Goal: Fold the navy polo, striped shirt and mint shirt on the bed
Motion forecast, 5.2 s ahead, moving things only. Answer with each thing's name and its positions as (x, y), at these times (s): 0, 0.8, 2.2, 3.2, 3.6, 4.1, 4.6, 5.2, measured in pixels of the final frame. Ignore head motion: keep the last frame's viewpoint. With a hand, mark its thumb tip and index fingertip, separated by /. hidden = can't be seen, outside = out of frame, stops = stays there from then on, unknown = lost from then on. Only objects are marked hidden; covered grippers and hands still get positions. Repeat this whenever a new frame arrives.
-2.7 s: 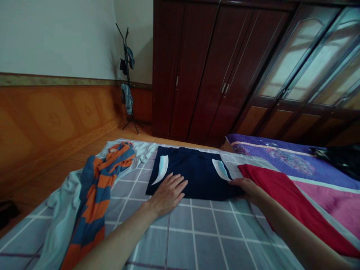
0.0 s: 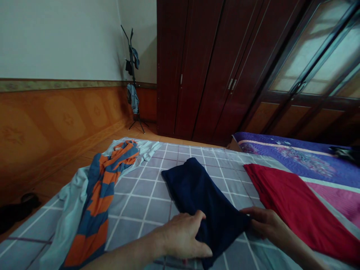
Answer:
left hand: (205, 245)/(205, 216) (165, 174)/(165, 175) (214, 192)/(211, 172) (197, 176)/(190, 161) (191, 192)/(189, 173) (190, 205)/(193, 186) (186, 201)/(185, 182) (170, 193)/(178, 189)
right hand: (248, 218)/(238, 213) (213, 263)/(207, 241) (203, 246)/(206, 208) (209, 228)/(204, 209) (204, 246)/(205, 209) outside/(201, 219) outside (213, 252)/(204, 249)

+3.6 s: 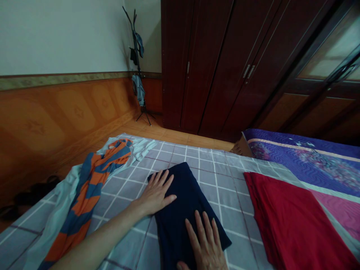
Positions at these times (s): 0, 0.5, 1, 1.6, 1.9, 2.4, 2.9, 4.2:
navy polo shirt: (184, 208) (184, 208) (184, 208) (184, 208) (182, 211) (182, 213) (182, 213) (180, 218)
left hand: (176, 201)/(177, 179) (172, 215)/(178, 195) (169, 210)/(171, 188) (154, 199)/(163, 196) (156, 198)/(163, 195) (157, 196)/(163, 193) (172, 207)/(177, 192) (164, 181)/(162, 178)
right hand: (180, 259)/(186, 221) outside/(176, 236) outside outside/(171, 269) (181, 257)/(175, 256) outside (196, 255)/(196, 226) (210, 231)/(211, 232)

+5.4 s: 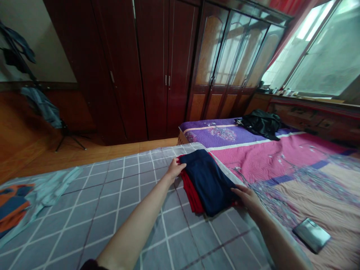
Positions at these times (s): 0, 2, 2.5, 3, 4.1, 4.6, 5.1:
navy polo shirt: (208, 180) (162, 179) stops
orange and blue striped shirt: (11, 206) (11, 206) (11, 206) (11, 206) outside outside outside
left hand: (187, 165)/(184, 161) (214, 206)/(206, 180) unknown
right hand: (229, 189)/(228, 189) (199, 159)/(204, 151) unknown

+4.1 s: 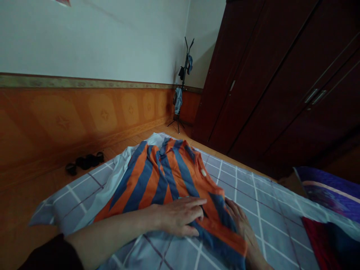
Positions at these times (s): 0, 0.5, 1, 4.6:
orange and blue striped shirt: (166, 184) (170, 192) (172, 198) (223, 208)
left hand: (198, 236)/(203, 223) (204, 240)/(210, 237) outside/(219, 210) (196, 160)/(196, 162)

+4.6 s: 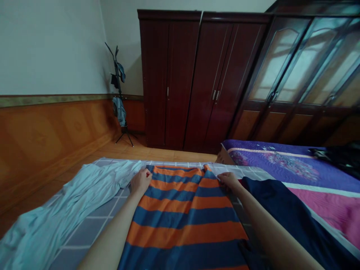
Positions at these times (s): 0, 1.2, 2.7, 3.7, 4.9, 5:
orange and blue striped shirt: (183, 218) (176, 215) (176, 210) (178, 235) (182, 222) (183, 221)
left hand: (150, 174)/(150, 176) (147, 171)/(143, 169) (144, 161)/(143, 161) (115, 231)/(107, 241) (152, 170)/(148, 166) (152, 168)/(147, 163)
right hand: (216, 174)/(217, 173) (200, 177)/(200, 174) (214, 167)/(213, 168) (214, 169)/(213, 168) (217, 169)/(216, 169) (218, 169)/(216, 169)

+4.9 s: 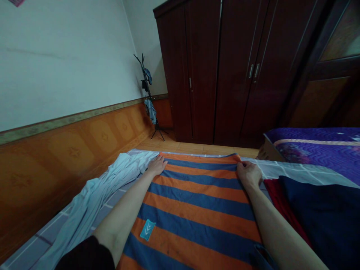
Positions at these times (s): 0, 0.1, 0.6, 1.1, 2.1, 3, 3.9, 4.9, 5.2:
orange and blue striped shirt: (194, 214) (195, 213) (193, 211) (193, 211) (183, 226) (164, 236) (164, 236) (168, 228) (169, 226)
left hand: (167, 161)/(165, 157) (168, 159)/(165, 155) (183, 163)/(180, 156) (182, 167)/(180, 159) (111, 221)/(114, 214) outside outside outside outside
right hand: (241, 164)/(241, 164) (242, 164)/(242, 164) (231, 159)/(232, 154) (212, 172)/(218, 161) (207, 175)/(210, 167) outside/(194, 262) outside unknown

